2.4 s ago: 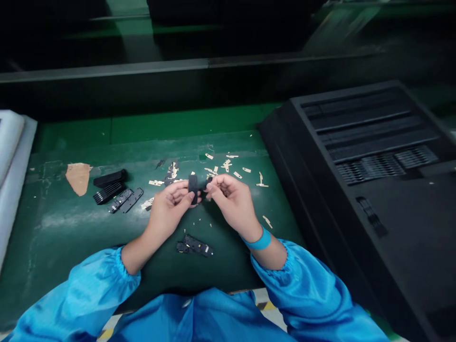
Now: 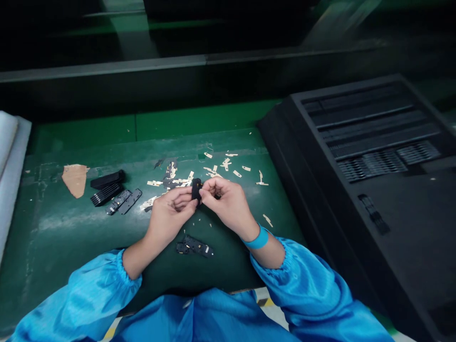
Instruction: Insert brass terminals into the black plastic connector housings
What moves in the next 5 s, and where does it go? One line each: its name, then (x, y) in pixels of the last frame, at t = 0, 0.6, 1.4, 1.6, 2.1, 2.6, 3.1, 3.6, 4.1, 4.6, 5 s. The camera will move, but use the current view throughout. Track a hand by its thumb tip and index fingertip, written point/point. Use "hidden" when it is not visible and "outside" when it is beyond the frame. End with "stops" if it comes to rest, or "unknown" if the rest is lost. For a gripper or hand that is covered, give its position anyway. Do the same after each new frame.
black plastic housing: (196, 189) (195, 191) (196, 196) (195, 197) (191, 197) (194, 198) (198, 200) (198, 200) (199, 200) (193, 195) (193, 193)
left hand: (199, 203)/(197, 190) (197, 200)/(195, 194) (194, 199)/(194, 186) (195, 199)/(191, 189) (193, 198)/(187, 191) (192, 200)/(190, 194) (191, 203)/(195, 195) (192, 201)/(194, 192) (191, 201)/(195, 193) (193, 193)/(191, 184) (189, 187)/(188, 185)
right hand: (201, 192)/(204, 195) (200, 195)/(203, 197) (200, 192)/(196, 189) (200, 194)/(194, 196) (201, 199)/(191, 200) (202, 199)/(195, 201) (204, 197)/(196, 202) (204, 197)/(197, 202) (202, 196)/(197, 199) (202, 195)/(199, 175) (201, 193)/(199, 195)

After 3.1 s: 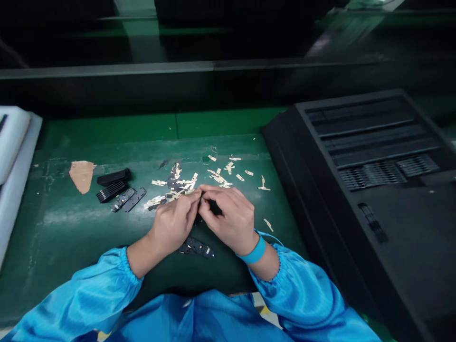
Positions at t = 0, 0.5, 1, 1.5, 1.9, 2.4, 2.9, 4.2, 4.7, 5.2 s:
black plastic housing: (202, 200) (202, 201) (203, 201) (198, 195) (198, 194) (194, 190) (195, 190) (197, 197) stops
left hand: (195, 203)/(199, 196) (196, 201)/(198, 193) (195, 201)/(199, 194) (198, 193)/(195, 185) (194, 188)/(192, 186) (196, 190)/(191, 186) (196, 191)/(189, 185) (196, 189)/(192, 181) (195, 190)/(199, 190) (200, 204)/(206, 198)
right hand: (208, 198)/(201, 203) (208, 198)/(201, 203) (207, 197)/(201, 200) (206, 197)/(205, 176) (205, 194)/(204, 196) (208, 193)/(198, 190) (205, 192)/(196, 185) (198, 200)/(201, 175) (196, 202)/(192, 198) (197, 197)/(194, 191)

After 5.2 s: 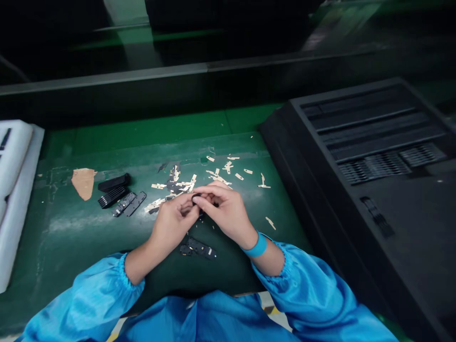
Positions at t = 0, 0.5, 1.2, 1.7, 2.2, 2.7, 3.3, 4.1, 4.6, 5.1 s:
black plastic housing: (198, 200) (198, 199) (197, 197) (190, 202) (198, 244) (199, 236) stops
black flexible strip with brass contact: hidden hidden hidden hidden hidden (192, 195) (193, 187) (197, 192) (200, 188) (202, 186)
left hand: (200, 206)/(206, 199) (196, 205)/(204, 196) (199, 204)/(206, 194) (192, 209)/(193, 200) (185, 203)/(186, 199) (187, 193)/(186, 194) (199, 190)/(205, 191) (196, 198)/(200, 198) (197, 194)/(199, 194) (204, 194)/(198, 195)
right hand: (196, 198)/(193, 193) (199, 198)/(192, 192) (198, 197)/(195, 191) (200, 210)/(198, 200) (207, 256)/(205, 255) (199, 205)/(197, 203) (201, 197)/(190, 191) (204, 194)/(198, 195) (227, 174)/(225, 182) (204, 189)/(203, 197)

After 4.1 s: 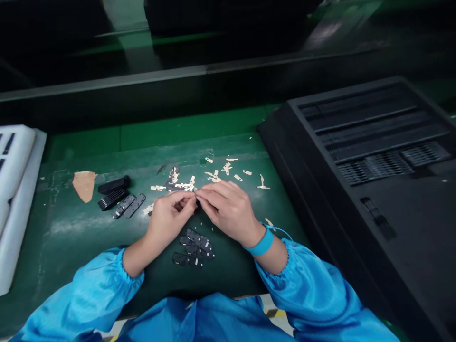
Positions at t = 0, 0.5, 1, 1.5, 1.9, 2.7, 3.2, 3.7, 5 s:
black plastic housing: (123, 206) (123, 206) (123, 206) (123, 206) (123, 206) (123, 206) (123, 206) (125, 209) (94, 201)
cream backing paper scrap: hidden hidden hidden hidden hidden (229, 168) (222, 153) stops
left hand: (194, 200)/(198, 200) (196, 196)/(197, 196) (202, 196)/(196, 197) (195, 197)/(195, 197) (196, 199)/(196, 197) (187, 195)/(191, 192) (194, 215)/(206, 213) (131, 210)/(125, 205) (101, 202)/(98, 203)
right hand: (202, 196)/(197, 197) (226, 176)/(223, 184) (203, 191)/(201, 199) (203, 194)/(202, 195) (204, 198)/(196, 196) (239, 172)/(236, 179) (200, 201)/(205, 212) (202, 197)/(203, 207) (202, 200)/(204, 207)

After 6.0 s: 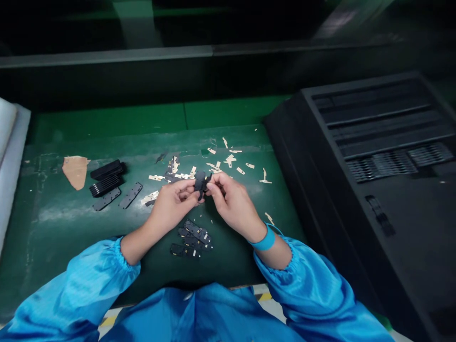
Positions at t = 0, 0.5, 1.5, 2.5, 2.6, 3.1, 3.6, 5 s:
black flexible strip with brass contact: (207, 181) (206, 180) (205, 180) (206, 180) (206, 180) (206, 180) (198, 185) (195, 191)
left hand: (203, 196)/(205, 185) (204, 196)/(205, 186) (205, 196)/(206, 185) (204, 198)/(206, 186) (204, 198)/(206, 185) (204, 198)/(206, 185) (204, 194)/(198, 180) (201, 189)/(193, 186)
right hand: (210, 185)/(210, 191) (208, 185)/(209, 190) (208, 185)/(209, 191) (208, 186)/(209, 190) (208, 186)/(209, 190) (207, 187)/(209, 190) (201, 190)/(206, 195) (205, 196)/(195, 197)

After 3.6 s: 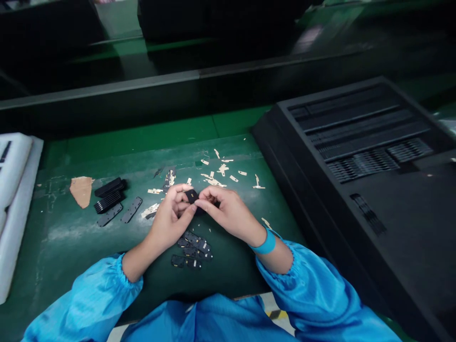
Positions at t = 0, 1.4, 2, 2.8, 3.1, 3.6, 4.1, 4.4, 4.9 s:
left hand: (199, 204)/(194, 191) (196, 200)/(189, 197) (195, 206)/(192, 200) (193, 207)/(196, 199) (191, 197)/(188, 191) (185, 189)/(184, 188) (193, 198)/(188, 194) (192, 196)/(187, 192) (196, 200)/(188, 197)
right hand: (197, 200)/(202, 205) (200, 206)/(192, 208) (201, 204)/(198, 206) (203, 202)/(199, 206) (198, 202)/(198, 186) (200, 197)/(204, 198) (203, 197)/(191, 193) (201, 196)/(194, 187) (203, 198)/(192, 193)

